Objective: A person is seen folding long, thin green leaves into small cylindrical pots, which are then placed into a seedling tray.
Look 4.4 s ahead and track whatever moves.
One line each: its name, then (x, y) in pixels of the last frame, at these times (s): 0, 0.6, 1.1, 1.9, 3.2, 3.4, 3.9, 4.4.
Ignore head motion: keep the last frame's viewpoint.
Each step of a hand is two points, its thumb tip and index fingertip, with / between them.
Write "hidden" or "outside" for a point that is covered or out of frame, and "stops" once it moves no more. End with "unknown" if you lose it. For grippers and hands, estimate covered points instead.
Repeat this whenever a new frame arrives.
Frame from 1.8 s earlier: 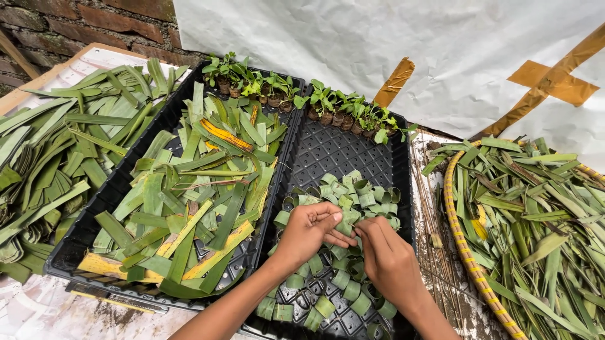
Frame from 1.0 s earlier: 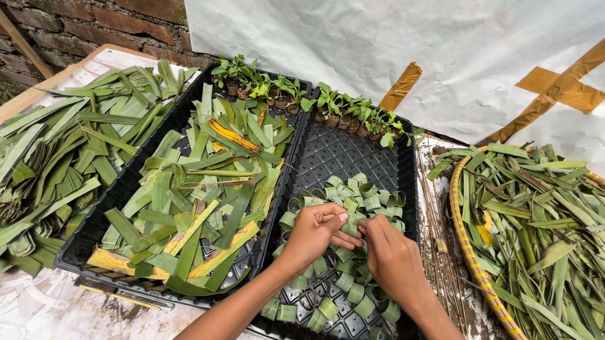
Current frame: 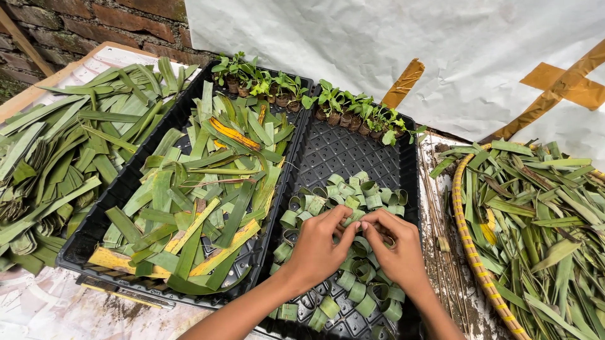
small rolled green leaf ring: (354, 219) (352, 217) (354, 213) (368, 226) (279, 217) hidden hidden hidden
green leaf strip for a small pot: hidden hidden hidden hidden hidden hidden (202, 148) (246, 132)
short thin brown stick: hidden hidden (365, 220) (392, 222) (248, 186) (226, 180) (211, 181) hidden
left hand: (357, 225)/(358, 223) (355, 220)/(358, 217) (352, 209)/(355, 216) (363, 229)/(366, 230) (223, 184)/(230, 179) (193, 163)/(189, 144) (202, 145)/(205, 140) (225, 152)/(232, 165)
right hand: (362, 225)/(356, 227) (359, 222)/(354, 222) (370, 228)/(369, 223) (375, 232)/(374, 236) (285, 219)/(283, 210) (248, 197)/(248, 192) (227, 179)/(223, 176) (246, 133)/(251, 92)

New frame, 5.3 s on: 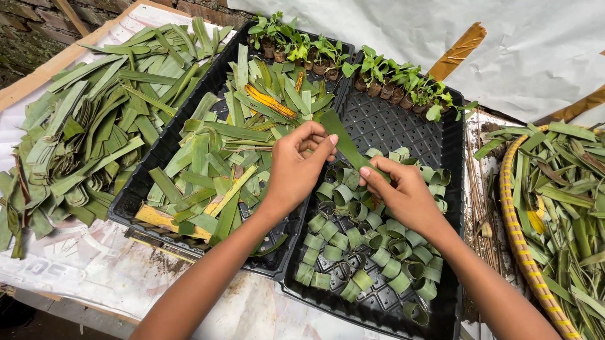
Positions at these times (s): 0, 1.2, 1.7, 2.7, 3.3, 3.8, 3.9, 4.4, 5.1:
green leaf strip for a small pot: (348, 146) (302, 98) (283, 87) (414, 202) (422, 227) (423, 216) (419, 218) (439, 200) (431, 200)
left hand: (334, 139)/(334, 142) (246, 157)/(243, 144) (243, 151)/(244, 144) (412, 209)/(420, 210) (429, 224)/(435, 210) (417, 214)/(435, 214) (416, 208)/(433, 205) (432, 194)/(444, 187) (429, 196)/(439, 185)
right hand: (364, 167)/(363, 188) (291, 114)/(298, 97) (289, 114)/(283, 93) (430, 199)/(433, 189) (450, 211)/(444, 222) (444, 212)/(443, 201) (443, 212)/(439, 204) (440, 215)/(442, 207) (435, 216)/(438, 214)

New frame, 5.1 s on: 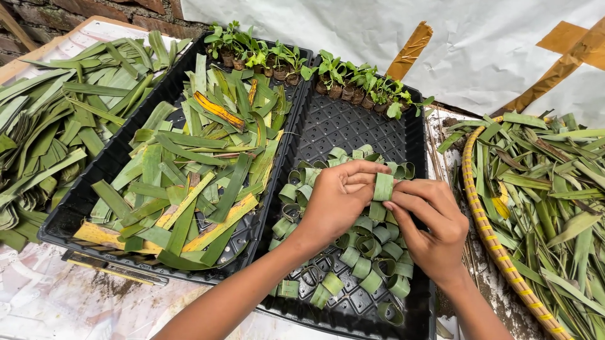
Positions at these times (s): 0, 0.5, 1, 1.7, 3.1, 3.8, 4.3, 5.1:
green leaf strip for a small pot: (383, 187) (376, 184) (383, 192) (390, 194) (380, 199) (394, 204) (393, 210) (391, 202)
left hand: (383, 184)/(391, 172) (376, 179)/(384, 166) (373, 188)/(391, 176) (380, 196)/(395, 184) (387, 194)/(387, 196) (391, 201)/(395, 198) (392, 211)/(391, 214) (386, 195)/(391, 191)
right hand: (387, 202)/(390, 199) (369, 220)/(384, 195) (377, 212)/(388, 203) (387, 202)/(389, 200) (443, 239)/(429, 233) (409, 208)/(399, 207) (397, 214)/(390, 218) (406, 209)/(405, 204)

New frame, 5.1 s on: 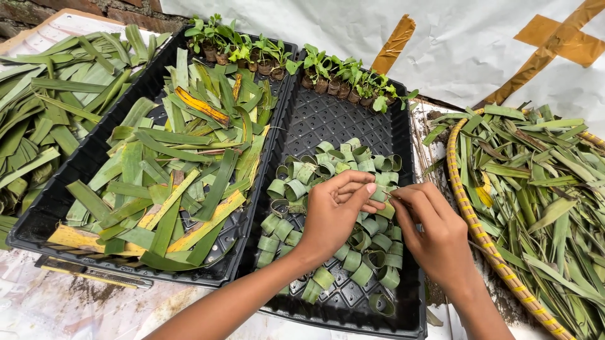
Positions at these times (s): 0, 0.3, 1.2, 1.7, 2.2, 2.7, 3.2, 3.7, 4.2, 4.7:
green leaf strip for a small pot: (380, 194) (385, 195) (383, 197) (384, 200) (389, 195) (390, 197) (390, 203) (392, 211) (401, 197) (397, 200)
thin brown pinning stick: (389, 195) (394, 198) (394, 201) hidden hidden hidden hidden hidden (405, 209) (402, 211)
left hand: (375, 187)/(379, 184) (380, 191)/(384, 191) (379, 191)/(384, 192) (376, 193)/(385, 197) (388, 200)/(389, 193) (389, 203)/(391, 199) (389, 205)/(389, 199) (389, 214)/(389, 213) (395, 203)/(398, 204) (375, 204)/(394, 201)
right hand: (394, 201)/(394, 195) (401, 204)/(400, 203) (404, 206)/(401, 207) (396, 205)/(392, 210) (398, 202)/(393, 203) (396, 205)/(392, 210) (397, 206)/(396, 216) (400, 211)/(398, 223) (418, 210)/(414, 225) (411, 214)/(410, 222)

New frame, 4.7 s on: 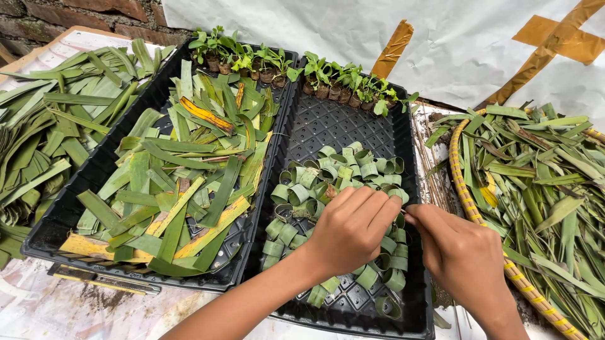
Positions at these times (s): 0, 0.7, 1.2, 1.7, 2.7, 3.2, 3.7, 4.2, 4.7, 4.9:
green leaf strip for a small pot: (399, 200) (398, 193) (405, 201) (401, 200) (392, 219) hidden hidden hidden hidden hidden
thin brown pinning stick: (405, 212) (413, 202) (454, 217) (452, 220) (406, 252) (403, 239) (400, 226) stops
left hand: (377, 205)/(396, 202) (395, 198)/(395, 198) (402, 212)/(408, 204) (398, 205)/(408, 205) (358, 189)/(364, 188) (338, 213)/(340, 208) (212, 265)/(217, 254) (16, 156)/(26, 166) (36, 59)/(46, 81) (130, 92)/(130, 99)
right hand: (413, 214)/(414, 222) (423, 205)/(417, 208) (410, 215)/(409, 213) (405, 209)/(405, 215) (393, 226)/(390, 212) (390, 219)/(404, 215) (427, 240)/(436, 216) (402, 180)/(420, 168) (229, 103)/(252, 103) (179, 131)/(188, 120)

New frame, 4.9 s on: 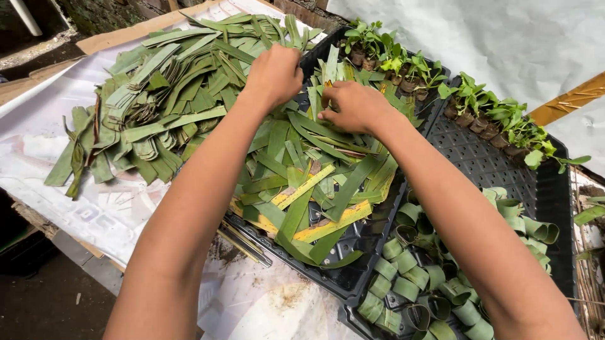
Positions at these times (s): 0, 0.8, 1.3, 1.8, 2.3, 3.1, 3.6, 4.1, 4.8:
long dark green leaf strip: hidden (316, 94) (341, 87) (375, 115) (476, 256) (512, 303) (498, 299) (487, 288) (482, 284)
left hand: (288, 65)/(285, 71) (289, 85)/(293, 93) (283, 96)/(302, 91) (375, 113)/(373, 101) (476, 254)/(488, 231) (509, 312)/(494, 316) (492, 303)/(477, 310) (466, 276)/(475, 277) (483, 283)/(479, 282)
right hand: (320, 115)/(328, 107) (331, 104)/(341, 114) (366, 103)/(370, 112) (362, 151)/(363, 168) (498, 237)/(507, 237) (526, 310)/(522, 299) (533, 307)/(516, 295) (502, 313)/(503, 292) (489, 315)/(506, 301)

